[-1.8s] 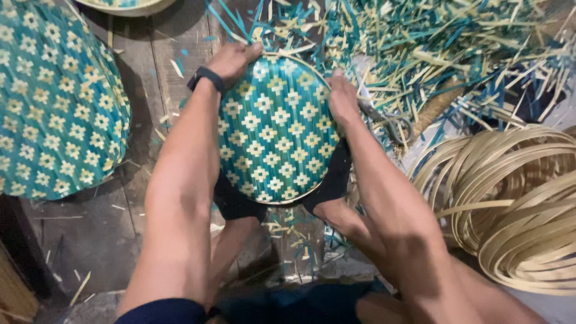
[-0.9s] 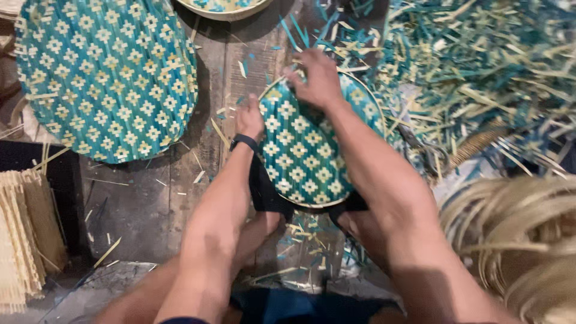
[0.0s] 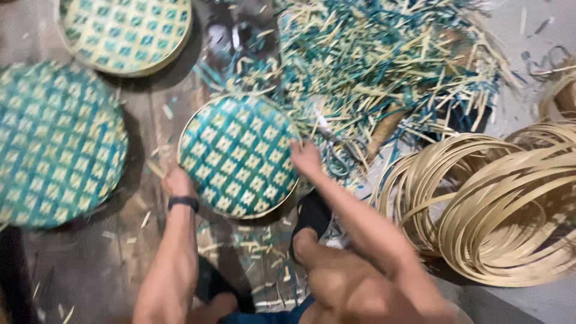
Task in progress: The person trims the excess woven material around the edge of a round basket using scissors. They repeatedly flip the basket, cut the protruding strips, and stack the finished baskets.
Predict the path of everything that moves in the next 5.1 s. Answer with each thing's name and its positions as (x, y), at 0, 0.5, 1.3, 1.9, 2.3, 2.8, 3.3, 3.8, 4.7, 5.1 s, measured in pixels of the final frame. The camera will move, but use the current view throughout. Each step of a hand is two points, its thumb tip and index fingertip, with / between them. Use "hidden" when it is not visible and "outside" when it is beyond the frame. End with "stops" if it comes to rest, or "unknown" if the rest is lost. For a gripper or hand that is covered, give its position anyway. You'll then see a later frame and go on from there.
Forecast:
teal and cream woven basket: (239, 156) (236, 163) (247, 152) (252, 169) (246, 156) (244, 158) (243, 160) (244, 165) (245, 168) (242, 170)
round wooden mold: hidden (234, 138) (247, 152) (252, 169) (246, 155) (244, 158) (243, 160) (244, 163) (247, 167) (243, 169)
metal scissors: (333, 141) (333, 141) (333, 141) (335, 138) (337, 164) (310, 152) (305, 139) (312, 139) (309, 136) (298, 130)
left hand: (172, 158)/(178, 166) (134, 147)/(159, 138) (236, 176)/(206, 162) (275, 163)/(239, 146) (280, 180)/(264, 144) (278, 183)/(270, 148) (272, 190)/(272, 154) (261, 200)/(273, 170) (247, 202)/(269, 188) (241, 209)/(257, 195)
right hand: (291, 140)/(297, 144) (334, 112)/(312, 114) (262, 147)/(250, 119) (340, 158)/(356, 144) (335, 175)/(341, 162) (314, 163)/(326, 158) (316, 148)/(323, 146) (320, 145)/(322, 139) (319, 145)/(325, 138) (309, 139)/(313, 132)

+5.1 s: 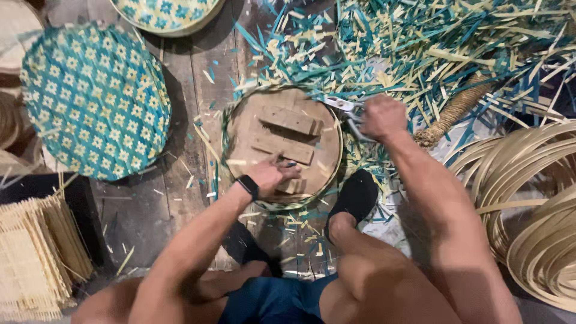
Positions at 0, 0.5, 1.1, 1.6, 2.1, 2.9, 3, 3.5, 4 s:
metal scissors: (349, 109) (338, 110) (352, 118) (359, 117) (352, 116) (352, 123) stops
left hand: (278, 189)/(296, 176) (318, 130)/(267, 128) (326, 154)/(280, 123) (325, 178)/(296, 130) (311, 191)/(303, 137) (287, 198)/(311, 161) (288, 200)/(313, 164) (294, 162)/(268, 133) (309, 125)/(262, 136)
right hand: (363, 117)/(370, 108) (354, 125)/(363, 113) (366, 126)/(372, 120) (366, 127)/(376, 118) (364, 121)/(373, 114) (362, 127)/(371, 120) stops

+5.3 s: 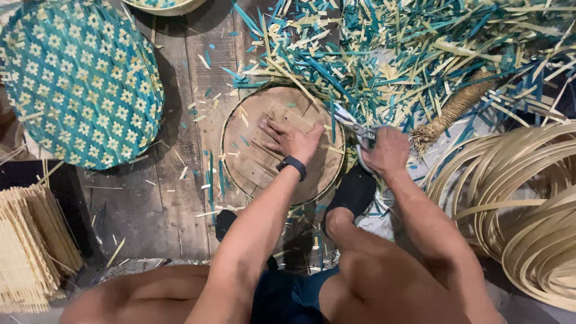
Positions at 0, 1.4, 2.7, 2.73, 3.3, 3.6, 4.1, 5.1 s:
teal and cream woven basket: (284, 146) (287, 148) (288, 143) (287, 144) (289, 143) (291, 141) (296, 146) (294, 147)
round wooden mold: (284, 146) (287, 148) (288, 143) (287, 144) (289, 143) (291, 141) (296, 147) (294, 147)
metal scissors: (362, 132) (381, 131) (368, 116) (367, 117) (353, 104) (351, 99) (421, 95) (409, 98)
left hand: (319, 125)/(265, 122) (334, 136)/(279, 118) (334, 169)/(307, 119) (334, 169)/(307, 118) (329, 176)/(312, 125) (325, 181)/(317, 128) (329, 101)/(327, 93) (266, 95)/(258, 94)
right hand: (364, 140)/(376, 135) (372, 139)/(389, 129) (377, 122)/(391, 115) (374, 123)/(392, 112) (361, 116)/(377, 103) (362, 112)/(378, 100) (395, 136)/(415, 125) (348, 161)/(353, 156)

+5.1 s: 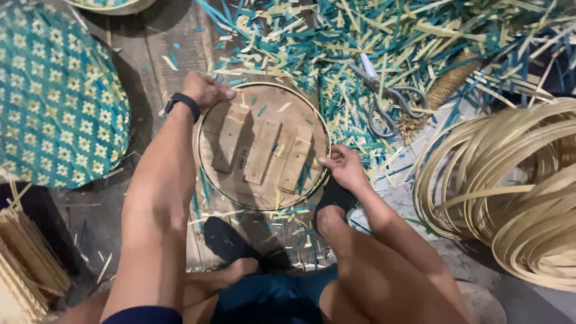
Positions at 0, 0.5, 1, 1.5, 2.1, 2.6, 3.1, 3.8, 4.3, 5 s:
teal and cream woven basket: (264, 147) (263, 135) (264, 111) (266, 121) (254, 118) (112, 91) (235, 108) (246, 109) (252, 100) outside
round wooden mold: (264, 147) (266, 134) (266, 109) (269, 118) (282, 132) (316, 149) (302, 146) (278, 125) (258, 107) (258, 107)
left hand: (230, 92)/(221, 91) (205, 138)/(201, 146) (247, 172)/(244, 177) (221, 157)/(221, 154) (220, 174)/(207, 144) (7, 123)/(45, 126) (145, 89)/(158, 95) (311, 172)/(307, 146) (301, 175)/(302, 150) outside
right hand: (320, 158)/(325, 151) (322, 152)/(328, 145) (326, 142)/(330, 138) (327, 139)/(338, 126) (291, 144)/(284, 123) (346, 139)/(322, 129) (341, 147)/(315, 150) (334, 138)/(339, 143) (427, 118)/(404, 101) (337, 160)/(336, 157)

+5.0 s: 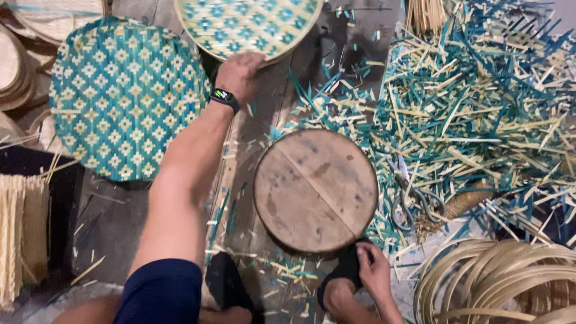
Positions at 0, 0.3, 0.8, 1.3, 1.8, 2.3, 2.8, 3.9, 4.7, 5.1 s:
teal and cream woven basket: (249, 14) (241, 7) (240, 4) (240, 1) (247, 48) stops
teal patterned woven mat: (129, 99) (129, 99) (129, 99) (129, 99) (129, 99) (141, 100) (141, 111) (139, 114) (135, 109) outside
teal patterned woven mat: hidden hidden hidden hidden hidden hidden hidden hidden (159, 192) (185, 171)
left hand: (250, 74)/(263, 57) (248, 63)/(259, 50) (247, 65)/(257, 47) (242, 63)/(255, 51) (215, 118)/(175, 74) (174, 165)/(173, 163) (180, 187)/(162, 163) (191, 146)/(187, 145) (93, 155)/(107, 145) outside
right hand: (361, 248)/(359, 244) (361, 249)/(360, 245) (360, 246)/(359, 242) (362, 246)/(361, 241) (359, 243)/(358, 240) (356, 234)/(359, 231) (357, 234)/(360, 232) (359, 231)/(361, 229) (360, 228)/(361, 226) (366, 227)/(365, 225)

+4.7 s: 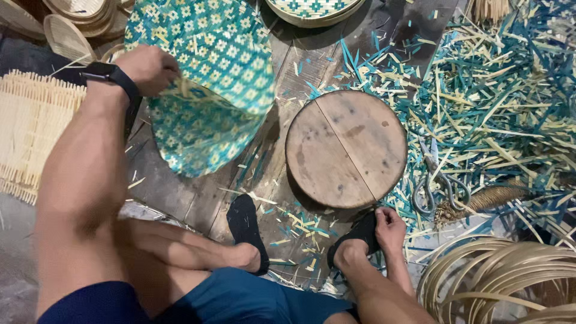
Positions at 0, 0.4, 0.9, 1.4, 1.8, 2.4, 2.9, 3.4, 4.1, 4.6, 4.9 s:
teal patterned woven mat: (200, 50) (84, 26) (366, 150) (361, 153) (380, 162) stops
teal patterned woven mat: (205, 126) (232, 113) stops
thin bamboo hoop: hidden hidden hidden hidden hidden outside outside outside outside (473, 277) outside
left hand: (162, 74)/(175, 69) (50, 11)/outside (315, 225)/(330, 213) (294, 139)/(288, 133) (285, 134)/(272, 115) (267, 150)/(264, 110) (278, 118)/(265, 87) (297, 88)/(283, 64) (537, 148)/(492, 191) (457, 157)/(413, 195) (345, 31)/(350, 91)
right hand: (379, 212)/(380, 211) (385, 211)/(384, 210) (413, 193)/(415, 190) (408, 204)/(413, 194) outside outside outside outside unknown

